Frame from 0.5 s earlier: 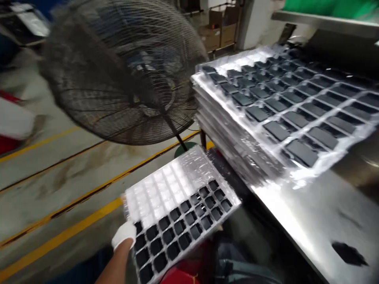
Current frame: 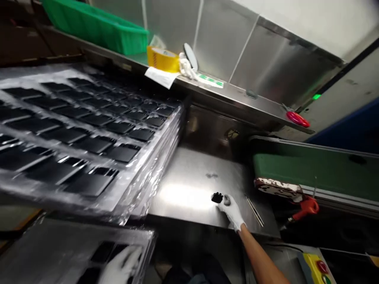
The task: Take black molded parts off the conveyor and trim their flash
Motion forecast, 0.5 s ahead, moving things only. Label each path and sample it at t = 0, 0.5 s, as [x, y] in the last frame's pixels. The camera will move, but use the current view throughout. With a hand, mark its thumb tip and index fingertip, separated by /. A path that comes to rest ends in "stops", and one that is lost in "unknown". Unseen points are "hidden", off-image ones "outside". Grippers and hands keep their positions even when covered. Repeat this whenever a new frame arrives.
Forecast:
black molded part: [217, 198] [235, 204]
left hand: [153, 241]/[152, 246] [231, 213]/[224, 200]
right hand: [220, 204]/[222, 199] [238, 212]/[238, 201]

